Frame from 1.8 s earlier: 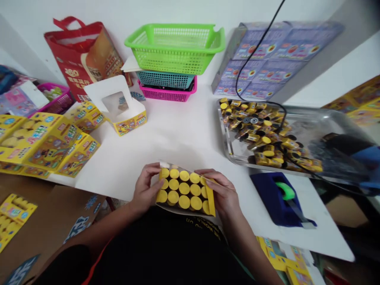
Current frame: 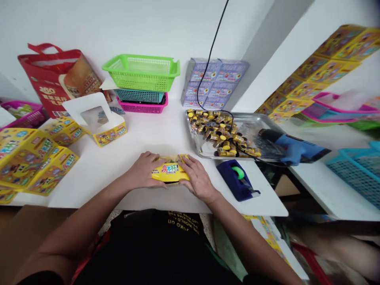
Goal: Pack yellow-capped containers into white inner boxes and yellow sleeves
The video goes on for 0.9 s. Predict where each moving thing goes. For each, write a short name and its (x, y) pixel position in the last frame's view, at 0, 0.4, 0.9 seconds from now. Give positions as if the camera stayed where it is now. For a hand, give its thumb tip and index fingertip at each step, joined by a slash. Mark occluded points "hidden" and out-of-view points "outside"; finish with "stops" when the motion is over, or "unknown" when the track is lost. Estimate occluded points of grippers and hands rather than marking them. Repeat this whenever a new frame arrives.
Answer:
yellow box filled with yellow-capped containers: (170, 170) (170, 170) (160, 169)
left hand: (167, 189)/(169, 163) (162, 174)/(171, 167) unknown
right hand: (179, 182)/(177, 162) (176, 172)/(174, 167) (165, 179)/(166, 164)

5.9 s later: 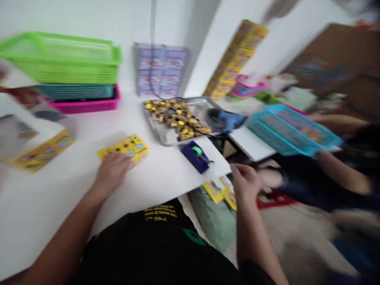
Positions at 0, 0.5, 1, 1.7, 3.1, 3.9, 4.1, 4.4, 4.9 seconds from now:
yellow box filled with yellow-capped containers: (123, 153) (132, 154) (131, 152) (131, 151) (132, 151) (131, 153) (128, 154) (124, 157) (120, 156)
piece of clear tape: hidden hidden hidden hidden hidden (216, 167) (216, 168) (201, 182) (134, 162)

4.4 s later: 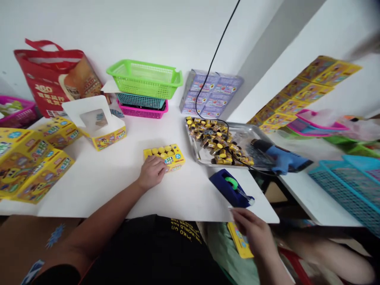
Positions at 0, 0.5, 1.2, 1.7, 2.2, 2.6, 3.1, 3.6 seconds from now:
yellow box filled with yellow-capped containers: (164, 158) (162, 156) (164, 159) (158, 161) (101, 178) (93, 156) (61, 129) (70, 132)
yellow box with white interior and window lid: (103, 129) (103, 129) (103, 129) (103, 129) (103, 129) (141, 132) (155, 153) (149, 148)
piece of clear tape: (230, 211) (167, 165) hidden hidden hidden hidden hidden hidden
left hand: (165, 165)/(165, 169) (163, 166)/(163, 170) (170, 168)/(167, 168) (160, 170)/(155, 150) (111, 187)/(98, 166) (107, 160)/(95, 148) (80, 136)/(71, 129) (111, 131)/(106, 128)
right hand: (229, 207)/(228, 208) (167, 164)/(170, 161) (167, 169)/(173, 169) (165, 171)/(168, 173) (124, 144)/(116, 134) (150, 142)/(148, 143) (167, 160)/(167, 165) (162, 165)/(159, 166)

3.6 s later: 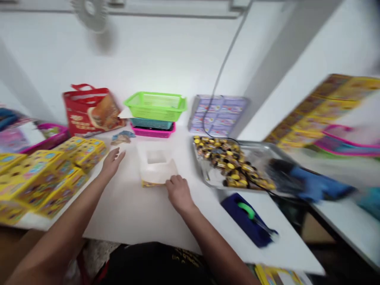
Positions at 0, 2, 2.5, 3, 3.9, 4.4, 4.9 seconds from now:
yellow box with white interior and window lid: (157, 168) (173, 169) (173, 172) (174, 174) (180, 178) stops
handful of yellow-capped containers: hidden hidden hidden (177, 176) (170, 181) (167, 183) (163, 184)
left hand: (125, 152)/(121, 149) (159, 160)/(158, 162) (157, 164)/(161, 164) (160, 165)/(165, 163) (164, 172)/(163, 163) stops
right hand: (170, 187)/(166, 188) (208, 157)/(211, 157) unknown

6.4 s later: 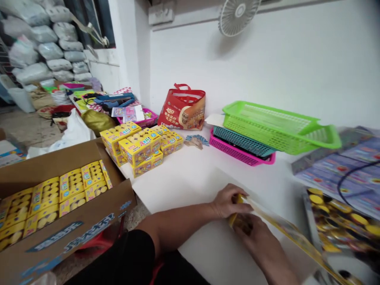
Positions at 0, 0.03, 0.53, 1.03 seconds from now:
left hand: (253, 210)/(244, 197) (252, 210)/(244, 197) (248, 204)/(246, 193) (249, 204)/(248, 194)
right hand: (234, 219)/(234, 214) (234, 220)/(234, 215) (246, 215)/(246, 213) (239, 215)/(236, 204)

